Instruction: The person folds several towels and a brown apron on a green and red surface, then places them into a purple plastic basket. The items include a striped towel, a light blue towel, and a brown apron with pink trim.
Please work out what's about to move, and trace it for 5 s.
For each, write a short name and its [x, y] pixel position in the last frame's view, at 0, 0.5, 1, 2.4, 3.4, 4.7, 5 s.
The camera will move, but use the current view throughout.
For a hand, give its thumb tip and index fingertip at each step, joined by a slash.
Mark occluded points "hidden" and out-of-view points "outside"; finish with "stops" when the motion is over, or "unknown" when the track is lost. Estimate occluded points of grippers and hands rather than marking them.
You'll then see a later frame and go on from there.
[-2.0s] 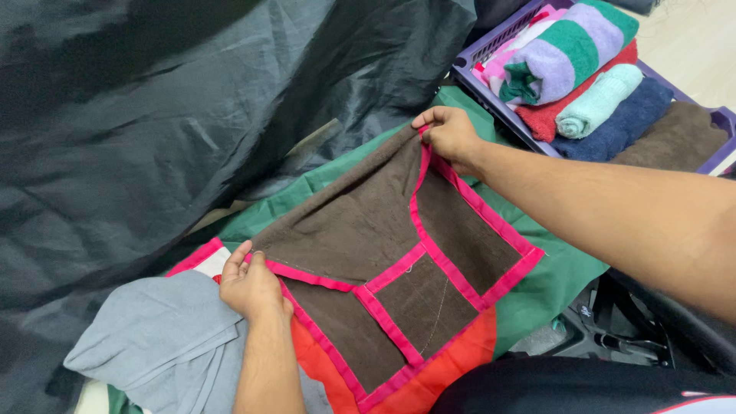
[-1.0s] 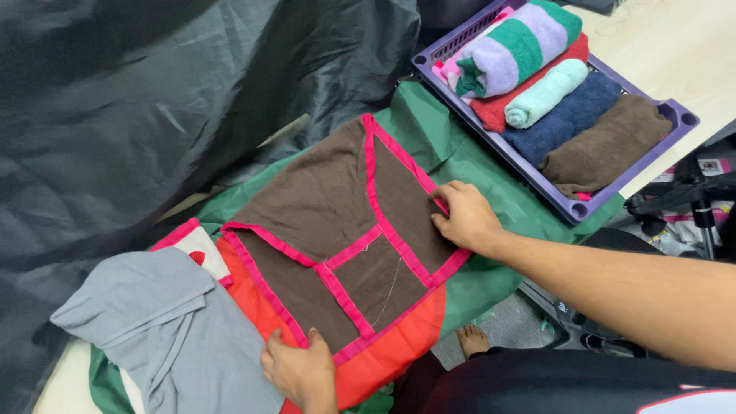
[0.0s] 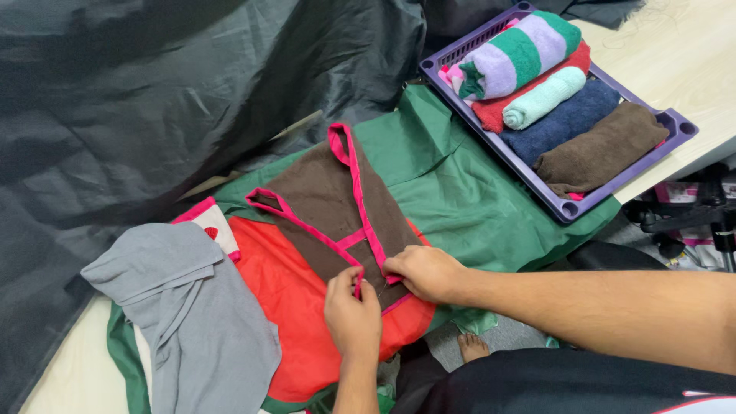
brown apron with pink trim: [343, 224] [340, 220] [340, 224] [361, 227] [348, 223] [338, 221] [335, 220]
left hand: [363, 283]/[356, 272] [382, 318]/[370, 278] [381, 306]/[372, 280] [317, 207]/[305, 183] [330, 245]/[312, 220] [363, 316]/[354, 293] [357, 302]/[348, 291]
right hand: [399, 279]/[389, 273] [416, 294]/[389, 278] [403, 266]/[389, 256] [362, 189]/[344, 165] [369, 219]/[353, 189] [405, 310]/[391, 271] [400, 300]/[387, 267]

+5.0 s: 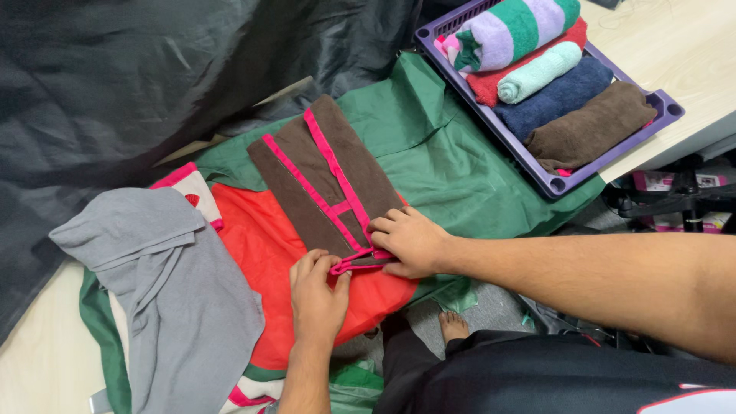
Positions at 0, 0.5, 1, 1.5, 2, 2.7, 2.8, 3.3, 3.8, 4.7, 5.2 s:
brown apron with pink trim: [327, 191] [324, 186] [325, 183] [328, 184] [323, 181] [323, 176] [323, 174] [322, 174] [319, 173] stops
left hand: [345, 274]/[337, 263] [349, 258]/[347, 254] [347, 250]/[340, 239] [348, 246]/[344, 243] [358, 260]/[344, 242] [343, 236]/[337, 230] [341, 233]/[336, 228] [341, 227]/[335, 228] [341, 227]/[337, 225] [349, 244]/[335, 226] [342, 227]/[333, 221]
right hand: [389, 273]/[377, 241] [384, 249]/[370, 241] [376, 240]/[364, 231] [395, 250]/[372, 235] [384, 236]/[371, 226] [368, 211]/[363, 204] [367, 211]/[362, 204] [372, 219]/[361, 205] [369, 224]/[360, 207] [368, 217]/[362, 206] [361, 208]/[353, 194]

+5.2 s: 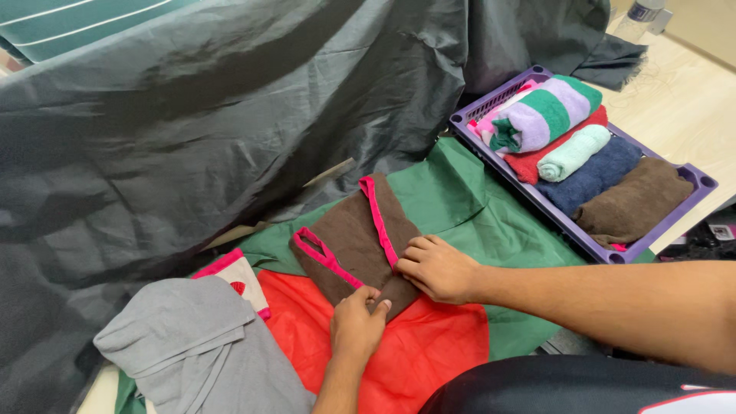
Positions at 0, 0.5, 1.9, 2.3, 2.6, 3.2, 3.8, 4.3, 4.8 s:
brown apron with pink trim: [359, 250] [357, 246] [349, 244] [351, 243] [353, 243] [353, 241] [349, 238] [340, 230] [335, 226]
left hand: [385, 302]/[374, 294] [377, 286]/[374, 288] [368, 279]/[355, 273] [368, 274]/[349, 272] [363, 267]/[350, 272] [362, 265]/[348, 272] [367, 277]/[337, 262] [344, 247]/[324, 249] [340, 240]/[325, 232]
right hand: [408, 283]/[398, 269] [405, 291]/[389, 264] [382, 273]/[379, 257] [383, 268]/[378, 251] [381, 263]/[378, 250] [395, 282]/[377, 247] [384, 264]/[379, 241] [363, 247]/[353, 224] [354, 241]/[347, 213]

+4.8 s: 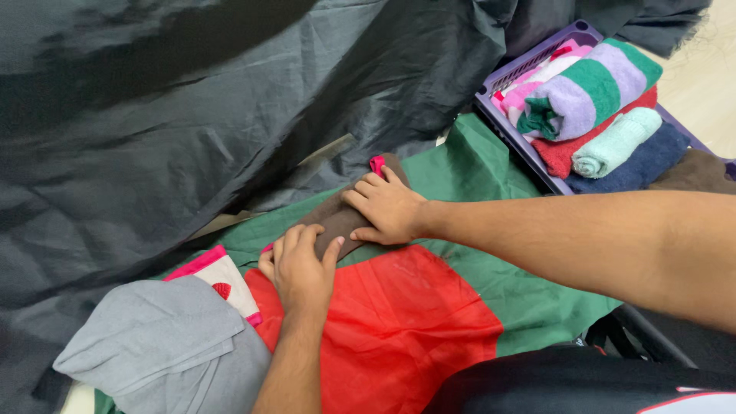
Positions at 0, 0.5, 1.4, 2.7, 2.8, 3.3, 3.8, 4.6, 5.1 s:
brown apron with pink trim: [335, 222] [342, 219] [337, 235] [399, 305] [396, 309] [405, 320] [412, 328] [455, 343] [480, 324]
left hand: [340, 240]/[322, 230] [323, 210]/[313, 204] [263, 281]/[241, 263] [311, 296]/[327, 291] [301, 303]/[320, 290] [311, 298]/[318, 290] [336, 309]/[339, 312] [351, 328]/[330, 326] [516, 350]/[450, 280]
right hand: [356, 240]/[348, 205] [359, 246]/[347, 211] [364, 247]/[342, 217] [402, 276]/[387, 288] [399, 281]/[384, 293] [400, 291]/[393, 307] [400, 306]/[402, 313] [438, 336]/[443, 328] [478, 334]/[454, 290]

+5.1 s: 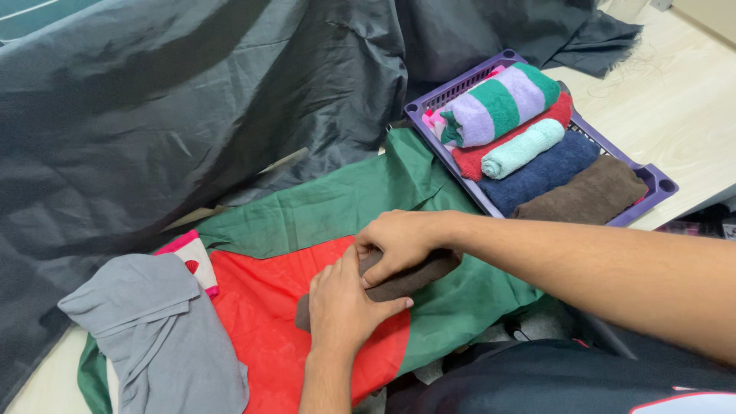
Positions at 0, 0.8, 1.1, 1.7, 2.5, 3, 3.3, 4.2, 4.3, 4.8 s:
brown apron with pink trim: [379, 284] [385, 256] [393, 245] [385, 238] [285, 308] [264, 332] [259, 345] [318, 322] [333, 314] [459, 254]
left hand: [406, 305]/[359, 249] [397, 286]/[348, 267] [405, 278]/[356, 263] [400, 260]/[357, 261] [324, 297]/[295, 295] [303, 322]/[295, 318] [296, 330]/[291, 324] [350, 324]/[319, 319] [364, 315]/[334, 307] [429, 260]/[434, 252]
right hand: [368, 287]/[366, 259] [392, 207]/[388, 198] [390, 211]/[392, 186] [388, 235]/[387, 204] [319, 235]/[316, 229] [286, 266]/[291, 258] [282, 263]/[300, 268] [333, 254]/[347, 261] [347, 247]/[355, 255] [485, 176]/[478, 187]

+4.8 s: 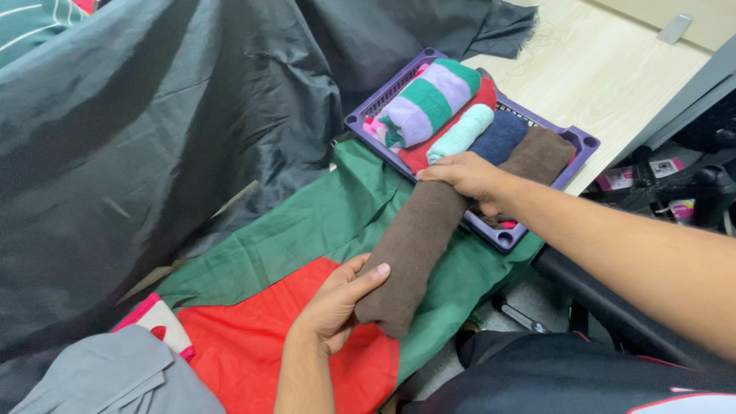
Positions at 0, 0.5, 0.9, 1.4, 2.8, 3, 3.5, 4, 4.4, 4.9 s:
brown apron with pink trim: [411, 253] [477, 183] [486, 166] [482, 168] [490, 159] [491, 161] [507, 145] stops
left hand: [384, 267]/[390, 256] [437, 200]/[439, 188] [443, 179]/[437, 168] [443, 194]/[447, 194] [443, 195]/[447, 203] [431, 210]/[437, 217] [374, 274]/[379, 267] [299, 343]/[306, 335] [248, 384]/[254, 377] outside
right hand: [421, 173]/[419, 184] [503, 108]/[496, 117] [512, 99]/[506, 109] [508, 104]/[502, 114] [479, 133]/[488, 114] [475, 138]/[485, 116] [412, 181]/[419, 154] [294, 317]/[294, 292] [255, 385]/[256, 364] [238, 403]/[235, 389]

